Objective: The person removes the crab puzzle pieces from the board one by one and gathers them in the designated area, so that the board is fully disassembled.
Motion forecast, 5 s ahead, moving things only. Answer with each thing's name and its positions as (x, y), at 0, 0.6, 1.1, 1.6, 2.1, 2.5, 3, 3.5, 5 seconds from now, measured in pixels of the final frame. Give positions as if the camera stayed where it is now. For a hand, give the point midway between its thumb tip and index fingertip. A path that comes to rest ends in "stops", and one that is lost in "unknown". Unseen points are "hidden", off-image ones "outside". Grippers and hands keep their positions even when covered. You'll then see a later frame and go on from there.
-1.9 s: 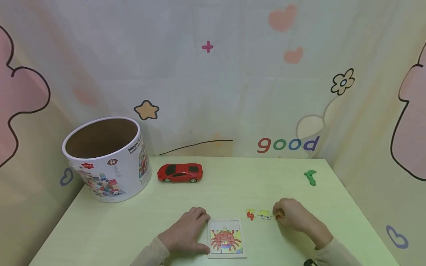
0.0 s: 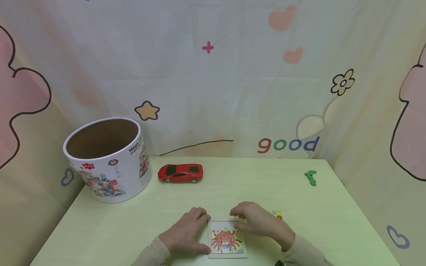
yellow puzzle piece with red crab legs: (216, 237) (216, 237) (216, 237) (216, 237) (216, 236) (216, 235) (217, 234) (217, 231) (223, 229)
right hand: (233, 215) (224, 219) (219, 225) (217, 229) (217, 231) (216, 232) (216, 232) (216, 230) (221, 225)

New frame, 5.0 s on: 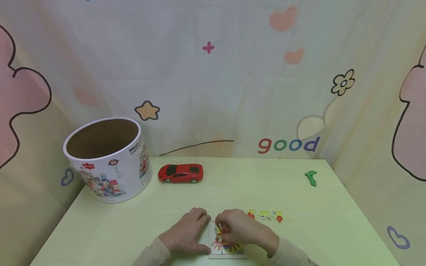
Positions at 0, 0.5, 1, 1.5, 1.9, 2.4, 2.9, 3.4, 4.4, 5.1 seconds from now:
yellow puzzle piece with red crab legs: (223, 230) (228, 229) (233, 228) (239, 226) (246, 227) (252, 228) (255, 228) (255, 229) (254, 231) hidden
right hand: (221, 225) (226, 223) (232, 222) (236, 221) (242, 220) (248, 223) (252, 222) (252, 224) (254, 226) (244, 223)

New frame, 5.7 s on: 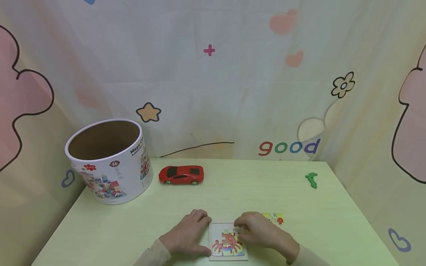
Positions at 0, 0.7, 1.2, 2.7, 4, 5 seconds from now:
red crab face puzzle piece: (228, 239) (228, 239) (228, 239) (227, 238) (230, 237) (236, 234)
right hand: (237, 224) (228, 228) (226, 230) (225, 234) (226, 234) (233, 227)

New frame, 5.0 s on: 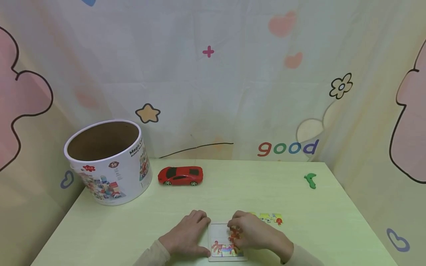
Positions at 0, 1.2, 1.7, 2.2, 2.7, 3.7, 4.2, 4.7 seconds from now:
red crab face puzzle piece: (235, 234) (253, 230) (260, 232) (265, 231) (269, 232) stops
right hand: (232, 228) (247, 226) (254, 227) (258, 227) (262, 228) (265, 230) stops

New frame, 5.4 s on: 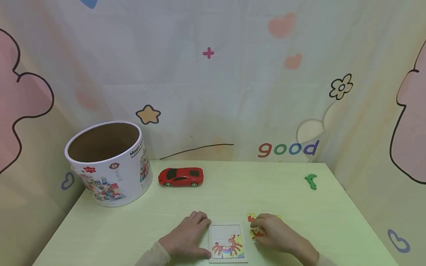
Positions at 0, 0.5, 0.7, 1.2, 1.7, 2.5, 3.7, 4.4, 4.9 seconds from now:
right hand: (252, 227) (245, 228) (243, 228) (239, 228) (237, 230) (233, 233) (232, 237) (233, 234) (235, 231)

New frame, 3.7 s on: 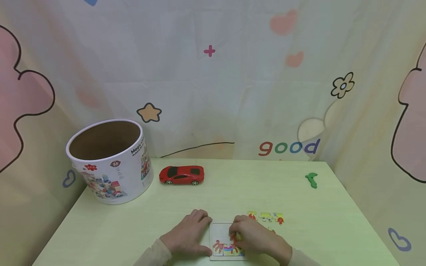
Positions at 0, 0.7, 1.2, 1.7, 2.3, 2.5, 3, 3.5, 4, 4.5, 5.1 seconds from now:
yellow puzzle piece with red crab legs: (236, 238) (237, 237) (240, 234) (244, 232) (252, 228) (255, 228) (262, 226) (267, 226) (271, 227) (276, 228) (282, 230)
right hand: (233, 235) (234, 232) (235, 229) (238, 227) (247, 224) (249, 224) (254, 222) (258, 221) (262, 222) (266, 224) (272, 224)

